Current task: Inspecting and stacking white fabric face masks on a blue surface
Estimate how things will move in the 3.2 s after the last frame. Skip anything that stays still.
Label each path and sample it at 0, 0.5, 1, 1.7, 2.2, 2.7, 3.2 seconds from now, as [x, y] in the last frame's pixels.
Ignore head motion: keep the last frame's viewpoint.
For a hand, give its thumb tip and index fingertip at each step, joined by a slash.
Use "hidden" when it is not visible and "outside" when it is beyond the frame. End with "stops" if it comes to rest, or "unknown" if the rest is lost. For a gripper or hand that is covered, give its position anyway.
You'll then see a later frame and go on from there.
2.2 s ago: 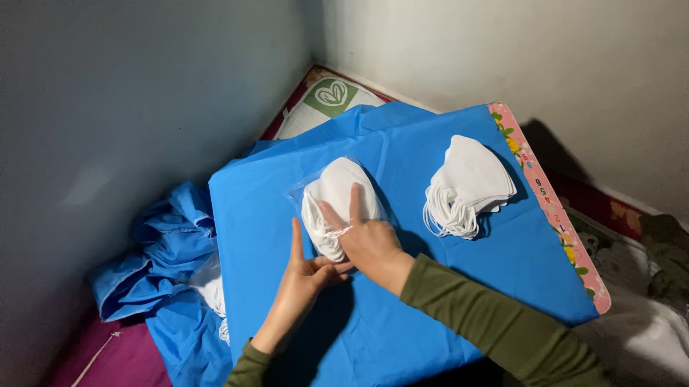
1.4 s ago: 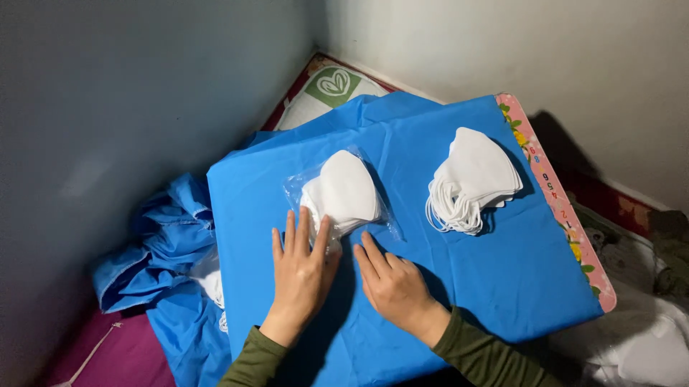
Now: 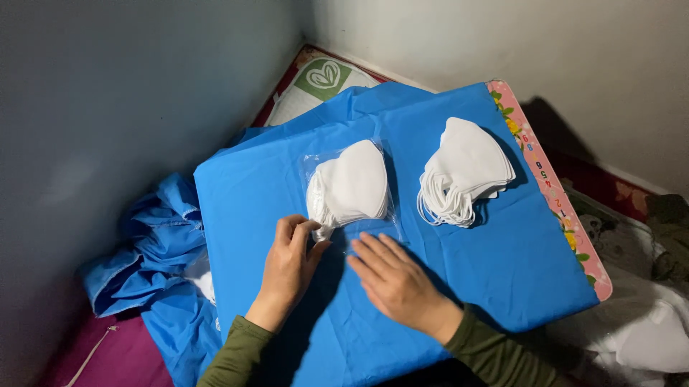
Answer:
clear plastic bag of white masks: [349, 187] [361, 191] [371, 196] [377, 193] [378, 192] [380, 192] [361, 216]
left hand: [326, 242]/[316, 225] [327, 231]/[322, 232] [345, 244]/[342, 235] [351, 234]/[344, 237] [349, 223]/[339, 225] [353, 219]/[326, 185] [349, 251]/[341, 230]
right hand: [363, 278]/[348, 258] [360, 291]/[346, 270] [422, 266]/[399, 250] [417, 252]/[408, 247] [413, 220]/[414, 217] [416, 215]/[418, 214] [428, 227]/[431, 210]

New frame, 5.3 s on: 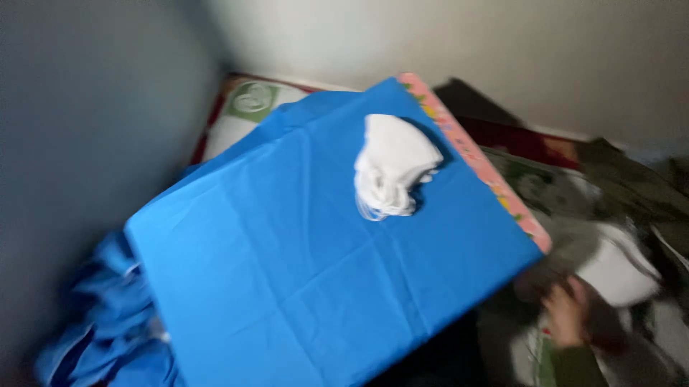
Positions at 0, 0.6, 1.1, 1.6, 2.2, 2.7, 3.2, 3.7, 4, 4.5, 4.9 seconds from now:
thick stack of white masks: [156, 324] [156, 324] [151, 333] outside [247, 351] [247, 324] [273, 321] [288, 304] [293, 306] [285, 347] [280, 349]
small stack of white masks: hidden hidden hidden hidden [286, 386] [311, 314] [321, 314] [326, 300] [336, 293] [302, 290] [302, 290]
left hand: [170, 368]/[149, 360] [194, 310]/[173, 303] [201, 333]/[210, 336] outside [268, 307]/[255, 258] [257, 293]/[243, 272] [292, 308]/[244, 246] [300, 302]/[280, 234] [308, 306]/[280, 245] [305, 344]/[303, 326] [303, 345]/[310, 330]
right hand: [554, 283]/[566, 272] [560, 273]/[568, 253] [582, 275]/[596, 256] [592, 266]/[592, 250] [377, 265]/[348, 243] [340, 307]/[327, 266] [331, 304]/[327, 270] [338, 285]/[331, 257] [345, 287]/[339, 255] [359, 277]/[361, 230] [369, 291]/[352, 274]

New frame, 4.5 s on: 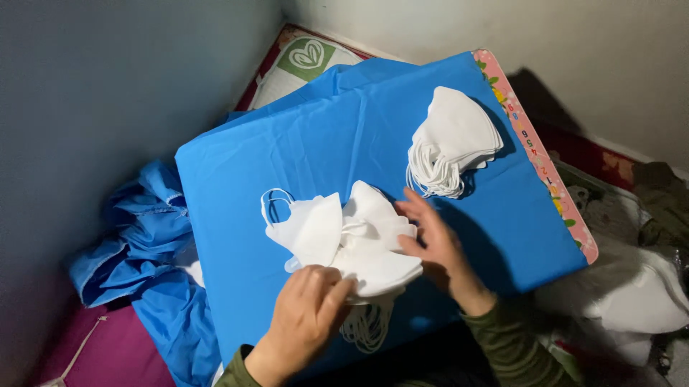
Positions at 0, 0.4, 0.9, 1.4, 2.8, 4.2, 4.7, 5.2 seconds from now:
thick stack of white masks: [371, 274] [369, 273] [362, 286] [399, 279] [478, 234] [456, 140] stops
white face mask: [310, 228] [310, 228] [310, 228] [310, 228] [310, 228] [363, 233] [361, 243] [363, 242]
white face mask: hidden hidden hidden hidden hidden [421, 141] [417, 139] [460, 108]
left hand: [349, 292]/[350, 274] [348, 291]/[356, 279] [362, 296]/[369, 280] [387, 299]/[381, 244] [479, 317]/[494, 293] [330, 238]/[342, 226] [339, 249]/[333, 218] [333, 250]/[343, 236]
right hand: [400, 239]/[408, 193] [423, 247]/[405, 230] [387, 309]/[369, 271] [420, 300]/[415, 236] [498, 245]/[514, 182] [438, 187]/[442, 157] [423, 181]/[424, 136] [453, 151]/[458, 146]

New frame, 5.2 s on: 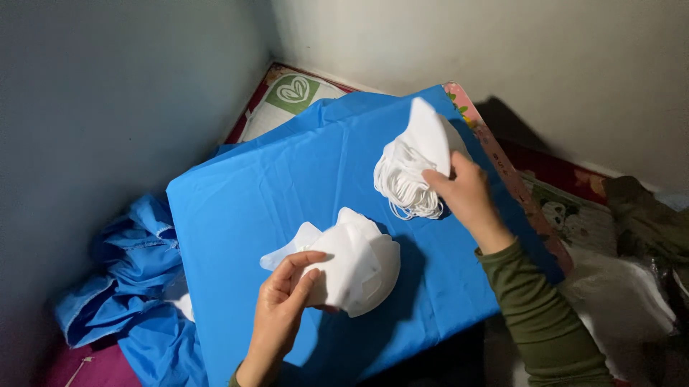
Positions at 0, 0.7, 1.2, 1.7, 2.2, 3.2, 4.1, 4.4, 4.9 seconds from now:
small stack of white masks: [375, 263] [375, 263] [375, 263] [375, 263] [375, 263] [357, 261] [350, 271] [300, 305] [256, 303]
white face mask: hidden hidden hidden [338, 218] [322, 232] [431, 139] stops
white face mask: [344, 263] [368, 273] [369, 309] [434, 139] stops
left hand: [316, 272]/[326, 258] [343, 252]/[344, 284] [352, 266]/[356, 276] [324, 249]/[321, 212] [316, 249]/[316, 230] [347, 264]/[328, 221] [351, 271]/[336, 255] [297, 311]/[290, 282] [268, 281]/[274, 233]
right hand: [426, 174]/[431, 169] [427, 213]/[417, 189] [383, 282]/[366, 266] [439, 166]/[437, 170] [369, 248]/[339, 219] [447, 147]/[472, 108] [374, 284]/[385, 241] [353, 309]/[355, 269] [350, 293]/[345, 262]

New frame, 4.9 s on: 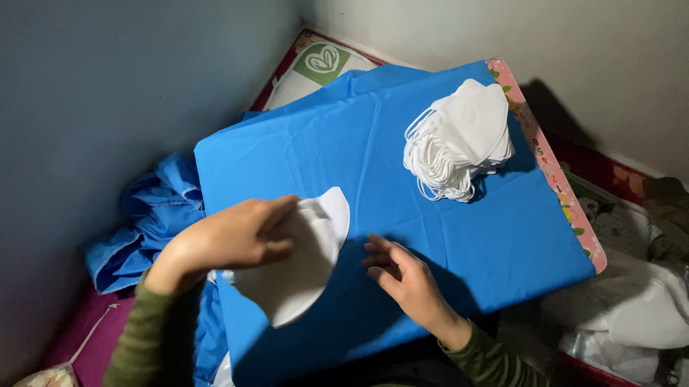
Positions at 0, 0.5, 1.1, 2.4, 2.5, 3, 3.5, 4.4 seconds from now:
small stack of white masks: [289, 267] [323, 246] [410, 263] [502, 205] stops
white face mask: [472, 116] [472, 116] [472, 116] [468, 120] [466, 120] [374, 180] [360, 191] [365, 190]
left hand: [294, 249]/[302, 203] [325, 221]/[326, 205] [375, 260]/[378, 220] [314, 225]/[321, 212] [315, 225]/[322, 212] [332, 210]/[296, 158] [314, 207]/[312, 199] [282, 190]/[290, 191]
right hand: [372, 270]/[369, 239] [374, 268]/[375, 232] [400, 270]/[416, 226] [486, 146]/[503, 121] [488, 143]/[499, 126] [409, 186]/[410, 171] [387, 193]/[380, 183] [485, 139]/[507, 116]

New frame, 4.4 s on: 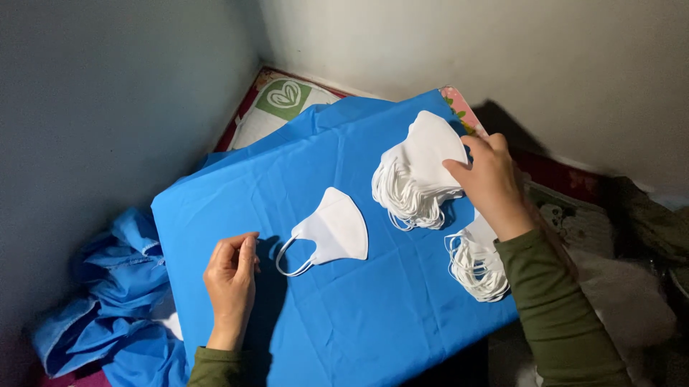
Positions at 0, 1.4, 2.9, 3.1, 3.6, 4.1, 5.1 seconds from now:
white face mask: [435, 148] [331, 228] [331, 231] [331, 231] [331, 231] hidden hidden
white face mask: hidden [433, 153] [428, 155] [426, 155] [426, 156] [341, 229] [329, 227]
left hand: [247, 240]/[256, 239] [282, 252]/[278, 241] [234, 241]/[241, 237] [235, 242]/[243, 238] [238, 242]/[245, 238] [304, 271]/[265, 214] [284, 253]/[282, 244]
right hand: [447, 165]/[464, 140] [358, 233]/[351, 206] [443, 168]/[458, 151] [442, 171]/[458, 153] [444, 167]/[457, 155] [383, 236]/[378, 193] [356, 233]/[350, 219]

